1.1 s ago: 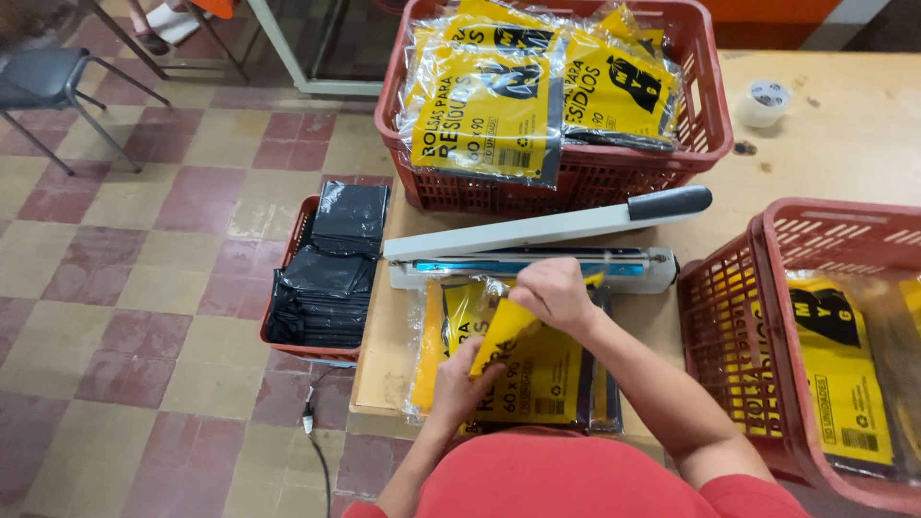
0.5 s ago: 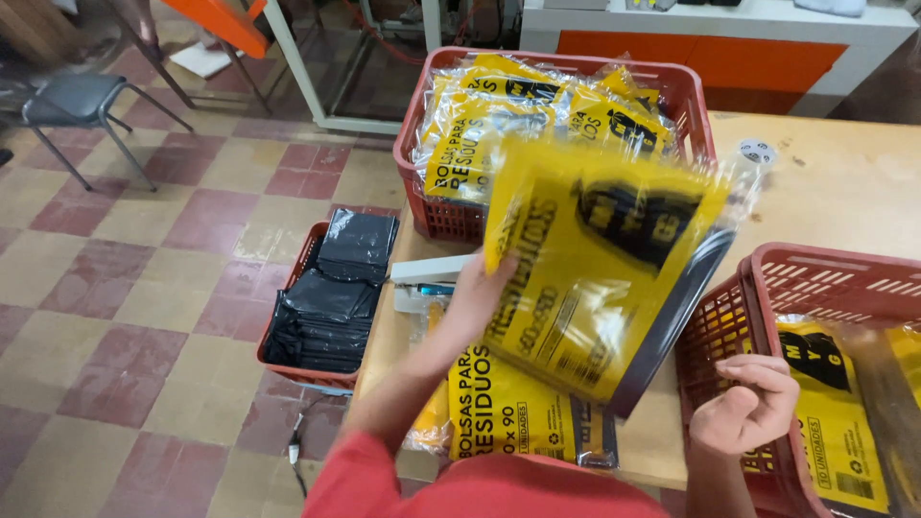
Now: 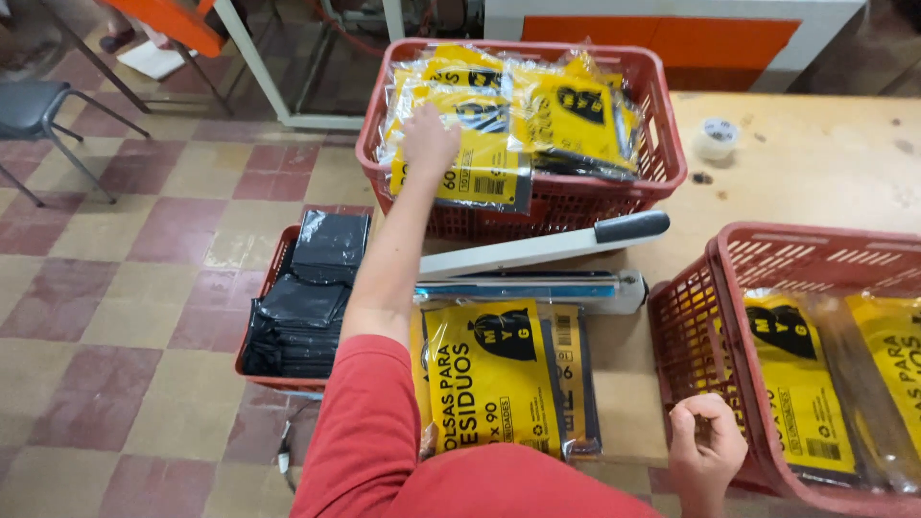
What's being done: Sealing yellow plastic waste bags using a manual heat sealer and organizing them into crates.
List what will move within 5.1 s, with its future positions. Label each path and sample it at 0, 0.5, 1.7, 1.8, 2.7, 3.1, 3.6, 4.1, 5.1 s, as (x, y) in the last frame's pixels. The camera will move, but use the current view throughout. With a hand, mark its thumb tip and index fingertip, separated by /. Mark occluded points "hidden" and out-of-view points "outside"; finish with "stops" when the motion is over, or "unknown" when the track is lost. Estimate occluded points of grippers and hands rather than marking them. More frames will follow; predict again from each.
yellow 60x90 waste bag pack: (463, 148) (469, 141) (441, 119) stops
yellow 60x90 waste bag pack: (492, 374) (492, 374) (470, 373) (472, 377) (487, 360) (493, 361) (492, 361) (486, 365) (496, 363)
white heat sealer with black-handled lever: (525, 262) (525, 262) (525, 262) (525, 262) (525, 262) (504, 268) (497, 277) (498, 272) (509, 255)
left hand: (462, 123)/(430, 105) (412, 131)/(412, 135) (416, 337)/(411, 340) (414, 333)/(417, 337) (425, 299)/(428, 305) (424, 299)/(428, 304) (438, 314)/(437, 331) (451, 323)/(439, 336) (460, 326)/(448, 341)
right hand: (684, 404)/(678, 418) (591, 403)/(595, 415) (511, 319)/(511, 311) (520, 318)/(520, 311) (537, 270)/(546, 269) (500, 240)/(524, 248) (494, 261)/(517, 253) (491, 260)/(518, 264) (510, 237)/(507, 232)

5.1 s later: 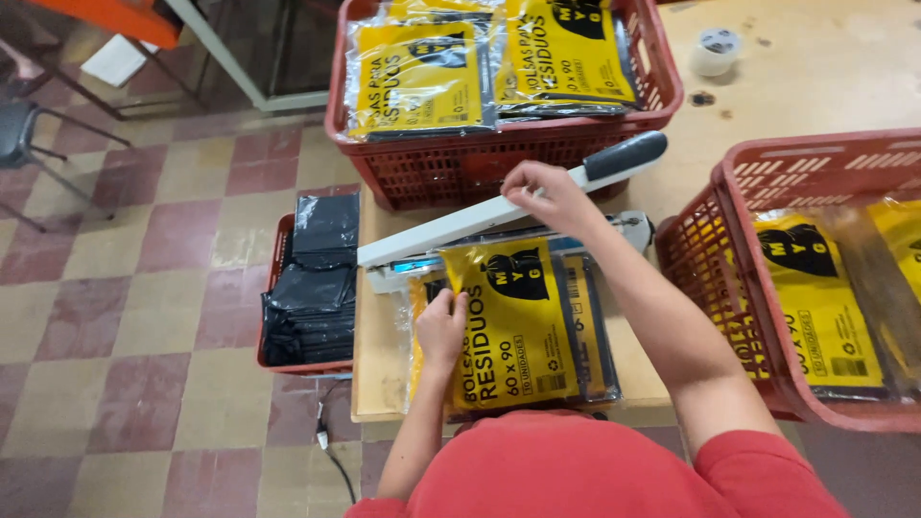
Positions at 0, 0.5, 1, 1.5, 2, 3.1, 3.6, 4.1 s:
yellow 60x90 waste bag pack: (511, 324) (498, 322) (472, 149) (462, 44) stops
bunch of yellow waste bag packs: (816, 302) (816, 302) (816, 302) (816, 302) (776, 303) outside (537, 340) (505, 332)
white heat sealer with black-handled lever: (507, 216) (660, 212) stops
left hand: (469, 293)/(459, 310) (493, 352)/(477, 346) (440, 192)/(432, 199) (574, 201)/(589, 182) (631, 361)/(634, 371) (660, 339)/(635, 286) (498, 343)/(491, 332) (447, 307)/(439, 308)
right hand: (506, 195)/(503, 190) (487, 313)/(521, 301) (655, 411)/(669, 374) (822, 313)/(820, 291) (802, 239)/(831, 219) outside (623, 263)/(624, 265) (561, 261)/(565, 252)

